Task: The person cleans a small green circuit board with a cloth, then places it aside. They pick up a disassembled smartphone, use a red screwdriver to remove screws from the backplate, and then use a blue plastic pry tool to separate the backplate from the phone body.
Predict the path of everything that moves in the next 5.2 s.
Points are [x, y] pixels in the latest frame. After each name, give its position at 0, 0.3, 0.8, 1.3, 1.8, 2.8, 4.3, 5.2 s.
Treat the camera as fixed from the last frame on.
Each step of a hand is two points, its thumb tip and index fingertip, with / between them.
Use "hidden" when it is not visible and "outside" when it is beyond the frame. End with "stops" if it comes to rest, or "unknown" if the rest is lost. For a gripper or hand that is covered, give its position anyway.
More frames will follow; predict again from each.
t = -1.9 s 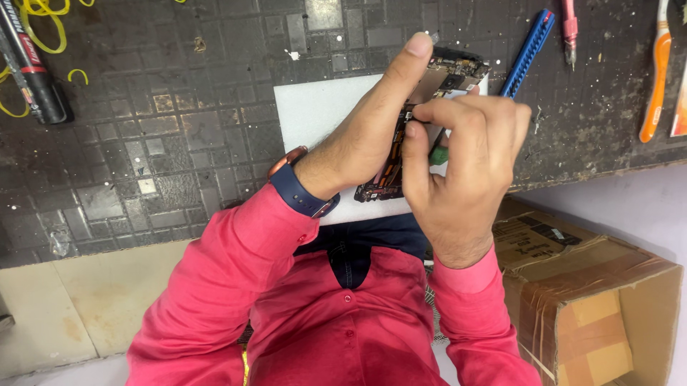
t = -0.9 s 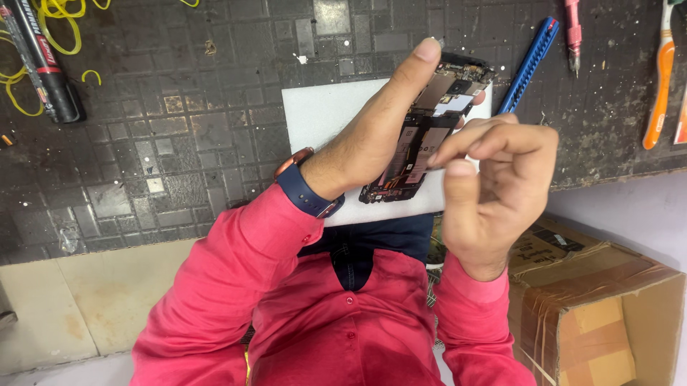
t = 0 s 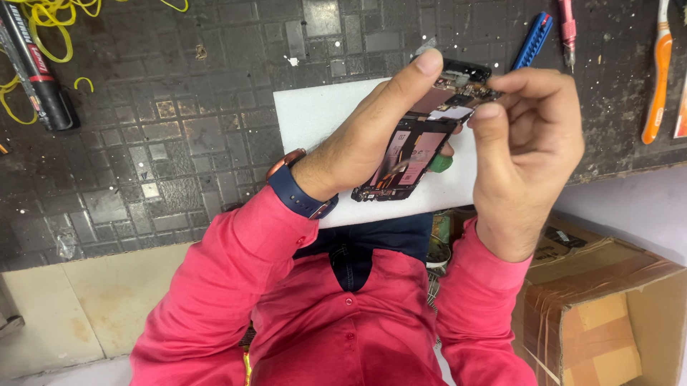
disassembled smartphone body: [424, 134] [423, 134] [419, 132] [416, 133] [414, 130] [400, 133] [413, 133] [423, 146]
phone motherboard: [453, 95] [455, 93] [451, 105] [468, 118] [528, 85] [514, 81] [491, 85] [476, 100]
left hand: [422, 54]/[476, 100] [417, 45]/[475, 94] [407, 45]/[464, 102] [403, 34]/[472, 93] [404, 36]/[467, 103] [428, 67]/[384, 44] [446, 167]/[426, 76] [445, 133]/[458, 69]
right hand: [481, 96]/[500, 92] [492, 80]/[501, 81] [494, 92]/[509, 97] [516, 120]/[530, 122] [583, 92]/[581, 83] [562, 86]/[562, 70] [535, 80]/[541, 68] [515, 89]/[508, 68]

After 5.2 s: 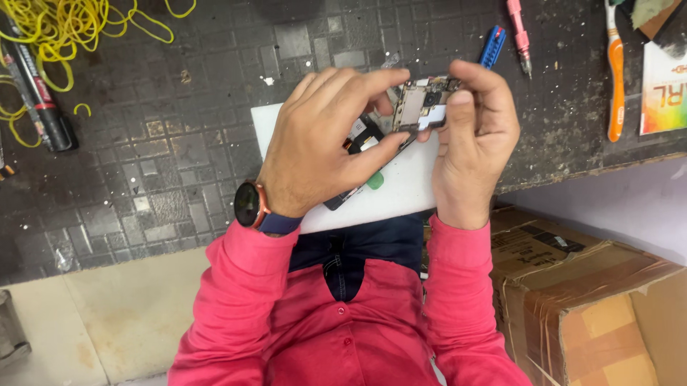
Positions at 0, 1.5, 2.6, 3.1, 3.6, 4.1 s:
phone motherboard: [425, 104] [402, 104] [394, 111] [364, 91] stops
small phone component: hidden hidden hidden hidden [467, 97] [453, 96]
left hand: [400, 135]/[397, 77] [382, 97]/[368, 91] [384, 102]/[373, 103] [354, 79]/[340, 93] [351, 79]/[342, 86] [350, 77]/[339, 84]
right hand: [460, 92]/[456, 75] [417, 127]/[451, 107] [414, 123]/[432, 119] [495, 105]/[495, 99] [473, 101]/[480, 97] [459, 101]/[466, 99]

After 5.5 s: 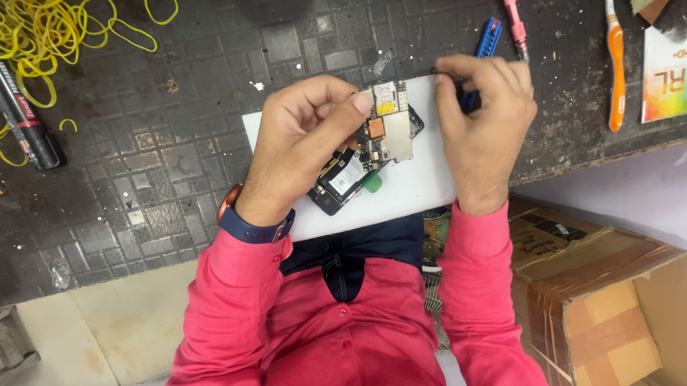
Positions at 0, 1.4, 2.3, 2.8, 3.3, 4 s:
phone motherboard: [384, 123] [372, 98] [410, 118] [403, 134] [369, 109] [349, 164]
small phone component: [438, 72] [408, 6] stops
left hand: [362, 99]/[369, 111] [348, 79]/[355, 86] [389, 180]/[374, 94] [408, 180]/[387, 87] [377, 171]/[360, 66] [299, 211]/[397, 112]
right hand: [450, 81]/[446, 70] [422, 67]/outside [411, 160]/[423, 54] [421, 200]/[413, 80] [519, 89]/[477, 45] [612, 74]/[633, 59]

